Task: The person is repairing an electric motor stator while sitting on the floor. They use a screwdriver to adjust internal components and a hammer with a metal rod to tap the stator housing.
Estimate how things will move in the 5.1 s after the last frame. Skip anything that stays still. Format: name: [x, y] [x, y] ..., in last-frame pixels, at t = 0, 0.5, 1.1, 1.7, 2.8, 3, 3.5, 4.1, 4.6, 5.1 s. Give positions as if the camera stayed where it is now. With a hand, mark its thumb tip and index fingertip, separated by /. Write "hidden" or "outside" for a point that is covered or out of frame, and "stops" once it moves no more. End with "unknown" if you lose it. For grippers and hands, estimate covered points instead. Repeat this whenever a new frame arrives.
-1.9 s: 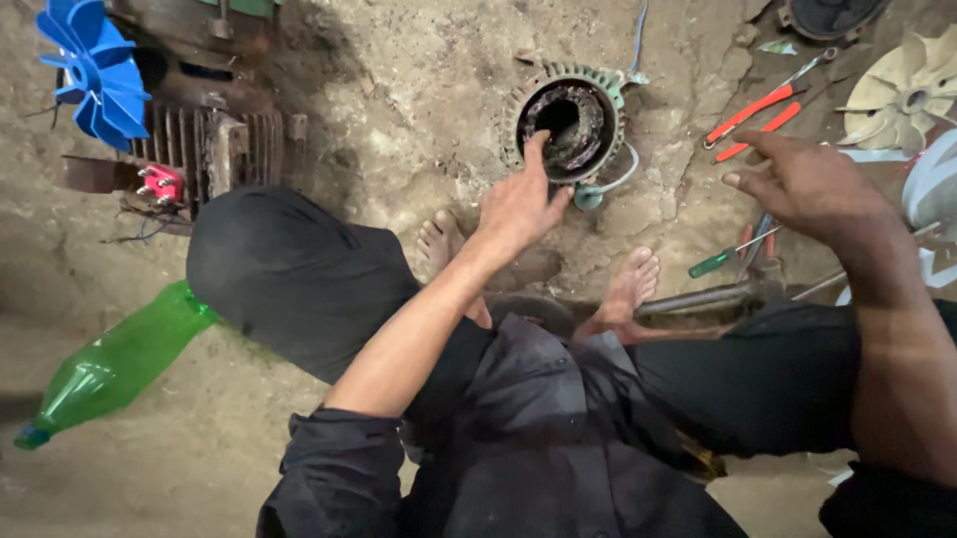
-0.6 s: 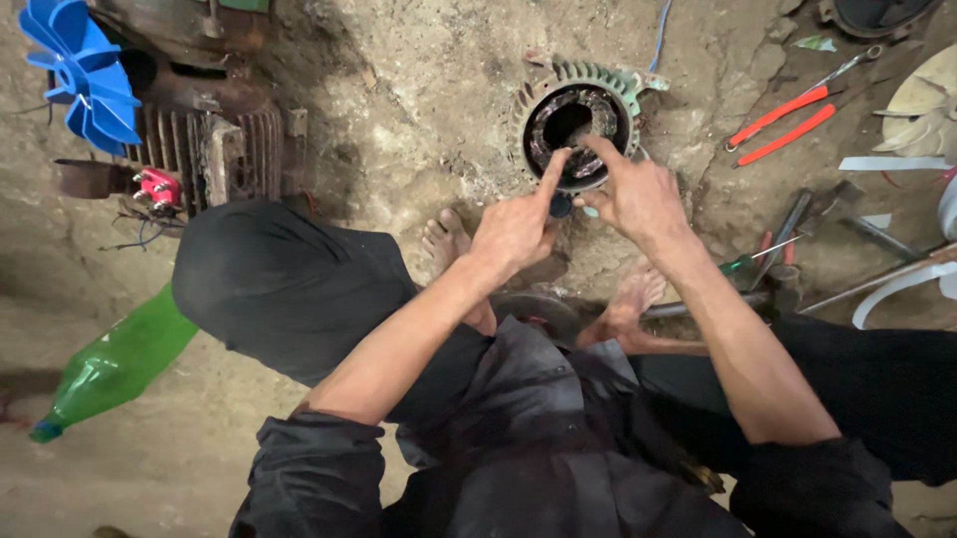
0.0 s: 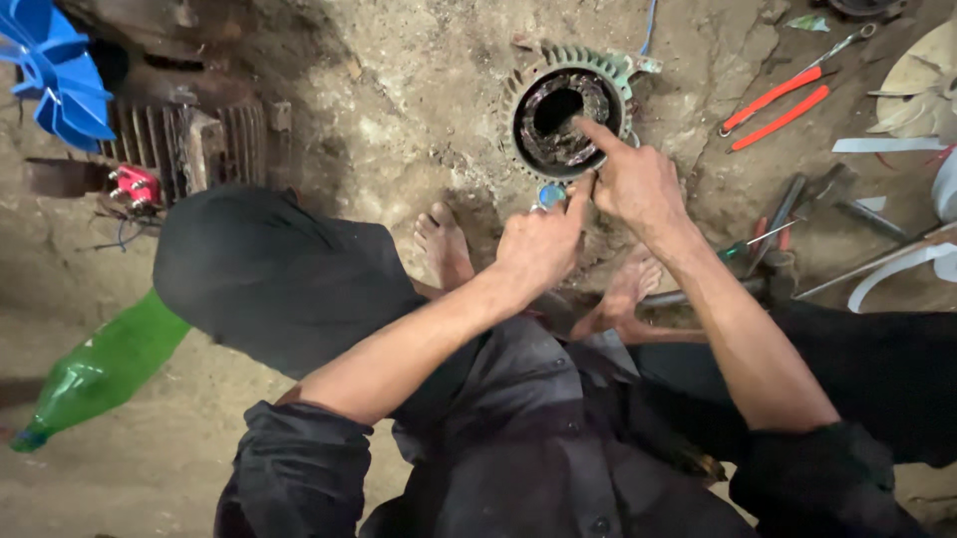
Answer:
green finned motor stator: [568, 120] [568, 120] [556, 115] [556, 116] [572, 105] [572, 105] [572, 105] [569, 97] [564, 99] [561, 111]
left hand: [566, 237]/[581, 170] [542, 250]/[538, 227] [542, 227]/[543, 211] [569, 230]/[569, 215] [560, 242]/[563, 223] [557, 243]/[561, 227] [547, 242]/[551, 224] [553, 130]/[513, 38] [514, 76]/[490, 36] [502, 22]/[532, 40]
right hand: [593, 174]/[581, 120] [639, 84]/[674, 24] [597, 75]/[611, 56] [596, 69]/[606, 49] [543, 175]/[565, 118] [553, 171]/[560, 121] [564, 168]/[557, 120] [560, 132]/[622, 63] [624, 109]/[674, 74] [630, 28]/[629, 37]

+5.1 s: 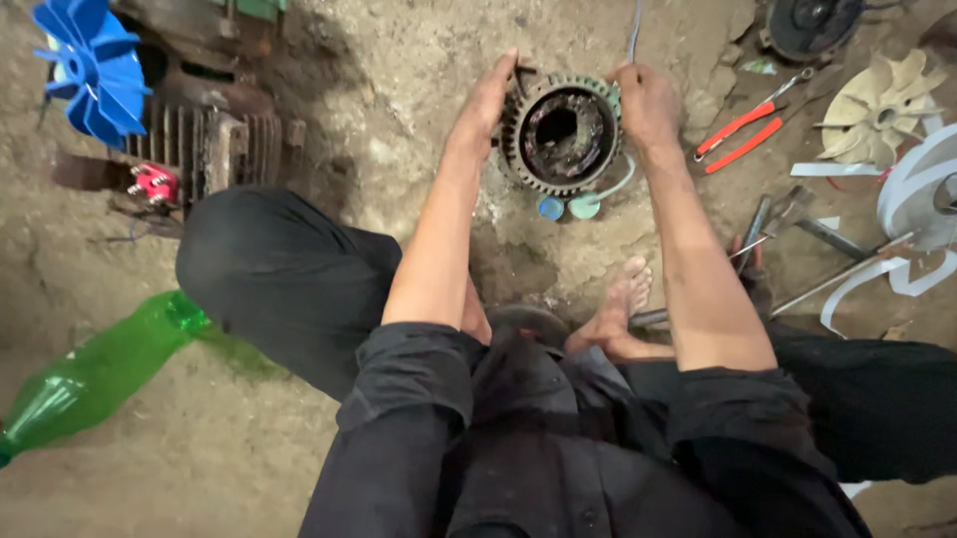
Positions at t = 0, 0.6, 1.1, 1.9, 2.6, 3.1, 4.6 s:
green finned motor stator: [564, 134] [572, 124] [570, 172] [577, 157] [564, 120] [560, 92] [523, 141]
left hand: [511, 55]/[535, 75] [476, 109]/[480, 99] [505, 197]/[485, 174] [564, 220]/[542, 186] [559, 177]/[522, 129] [542, 123]/[506, 60] [493, 155]/[475, 95]
right hand: [625, 60]/[622, 70] [534, 175]/[541, 159] [586, 235]/[588, 210] [610, 186]/[632, 164] [613, 143]/[629, 123] [661, 160]/[685, 118] [626, 243]/[644, 218]

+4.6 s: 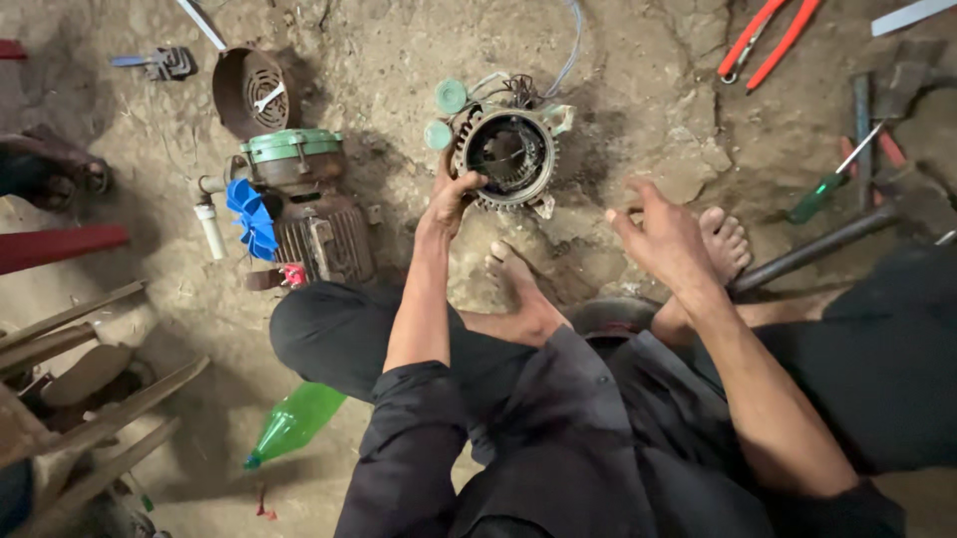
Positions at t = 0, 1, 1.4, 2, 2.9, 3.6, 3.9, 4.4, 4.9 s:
green finned motor stator: [505, 155] [511, 167] [589, 128] [612, 141] [541, 164] [581, 170] stops
green-handled screwdriver: [836, 175] [836, 175] [836, 175] [836, 175] [836, 175] [836, 175] [836, 175] [826, 161] [696, 192]
left hand: [480, 180]/[458, 136] [502, 201]/[510, 194] [654, 201]/[661, 192] [585, 129]/[573, 116] [501, 215]/[497, 221] [509, 210]/[487, 187] [488, 201]/[498, 197] [503, 162]/[497, 141] [555, 240]/[509, 153]
right hand: [609, 214]/[630, 179] [587, 197]/[605, 166] [666, 149]/[684, 118] [656, 145]/[675, 113] [574, 156]/[569, 114] [723, 157]/[720, 139] [855, 150]/[853, 156] [823, 168]/[842, 167] [694, 207]/[708, 182]

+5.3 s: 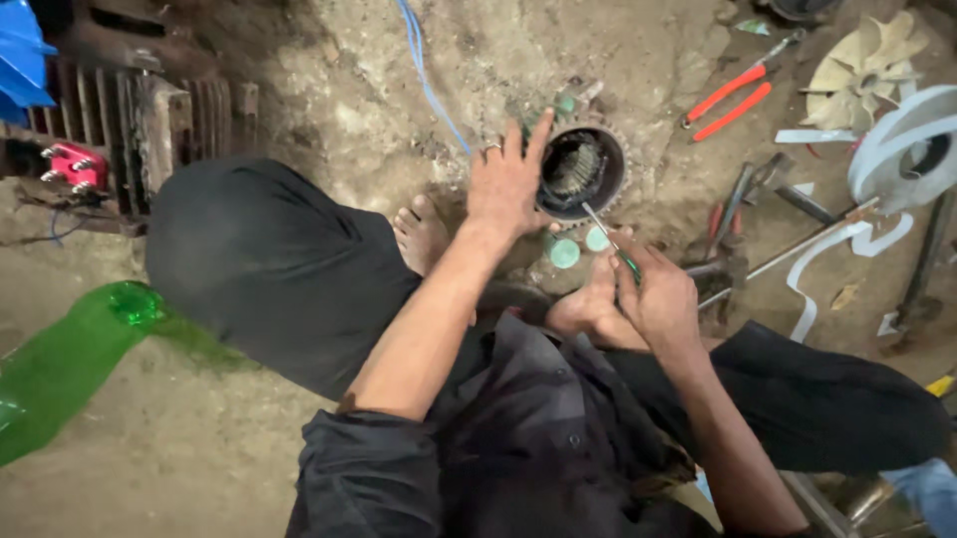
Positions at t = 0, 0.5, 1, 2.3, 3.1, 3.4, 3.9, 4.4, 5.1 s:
green-handled screwdriver: [615, 248] [613, 233] [605, 240] [617, 241] [597, 242] [612, 258] [614, 239] [590, 229] [604, 215]
left hand: [548, 229]/[543, 108] [552, 226]/[548, 103] [548, 222]/[548, 105] [558, 202]/[570, 109] [559, 206]/[571, 114] [555, 207]/[572, 116] [557, 206]/[570, 116] [558, 206]/[570, 118] [549, 124]/[546, 116]
right hand: [615, 262]/[614, 233] [608, 240]/[607, 215] [596, 244]/[600, 214] [612, 250]/[626, 240] [595, 253]/[603, 237] [608, 276]/[616, 255] [609, 251]/[612, 234] [591, 253]/[595, 231] [638, 208]/[621, 222]

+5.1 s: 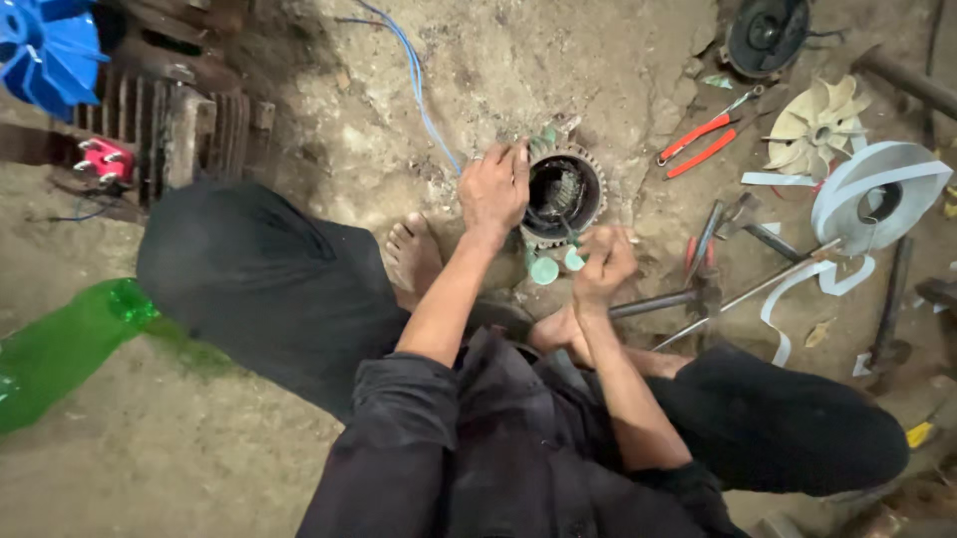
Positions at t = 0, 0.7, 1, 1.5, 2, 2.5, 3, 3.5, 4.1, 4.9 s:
green finned motor stator: [561, 188] [561, 187] [561, 207] [563, 195] [556, 174] [553, 168] [550, 165] [550, 169] [550, 166] [548, 178]
green-handled screwdriver: [577, 241] [613, 260] [631, 270] [651, 268] hidden hidden hidden hidden hidden [617, 221]
left hand: [524, 154]/[524, 148] [548, 158]/[528, 152] [543, 165]/[527, 156] [524, 181]/[496, 150] [544, 224]/[481, 156] [547, 220]/[488, 162] [547, 216]/[491, 174] [549, 211]/[491, 170] [543, 221]/[487, 161] [533, 227]/[468, 160]
right hand: [603, 234]/[590, 247] [671, 185]/[646, 201] [744, 261]/[693, 291] [690, 252]/[668, 271] [585, 187]/[610, 170] [589, 191]/[609, 176] [584, 189]/[602, 177] [588, 198]/[610, 184] [584, 190]/[604, 175] [710, 197]/[662, 228]

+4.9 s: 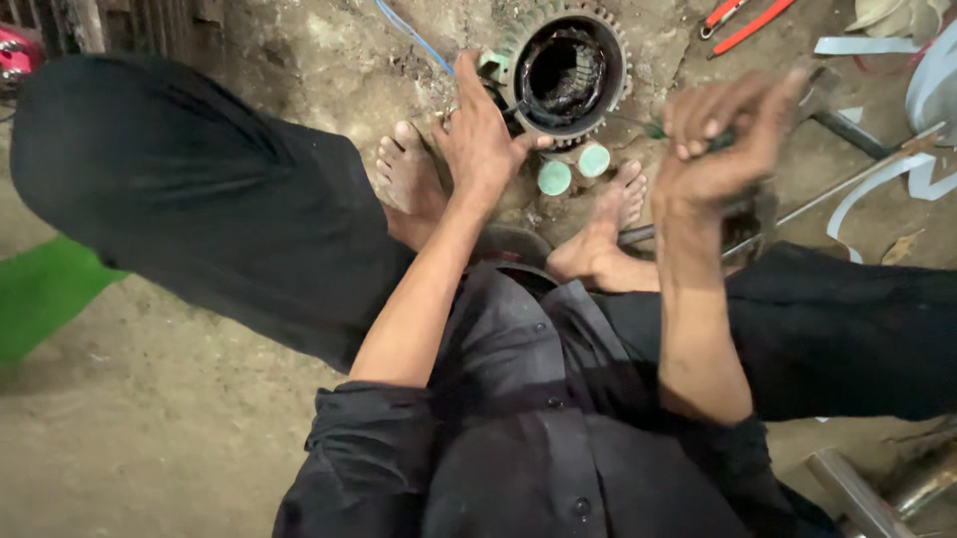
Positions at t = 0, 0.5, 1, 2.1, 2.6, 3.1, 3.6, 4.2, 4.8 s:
green finned motor stator: [567, 72] [565, 72] [564, 78] [568, 90] [565, 75] [619, 87] [614, 52] outside outside
green-handled screwdriver: [658, 130] [616, 117] [591, 133] hidden hidden hidden [743, 106] stops
left hand: [547, 140]/[460, 50] [544, 138]/[461, 48] [547, 139]/[463, 50] outside/[541, 15] outside/[546, 6] [570, 144]/[550, 140] [583, 88]/[560, 60] [550, 62]/[541, 82] [504, 7]/[508, 25]
right hand: [806, 88]/[722, 138] [712, 87]/[657, 125] [600, 132]/[601, 115] [576, 36]/[580, 81] [603, 36]/[595, 59] [769, 93]/[771, 108] [673, 74]/[667, 41] [647, 4]/outside [659, 15]/[654, 8]

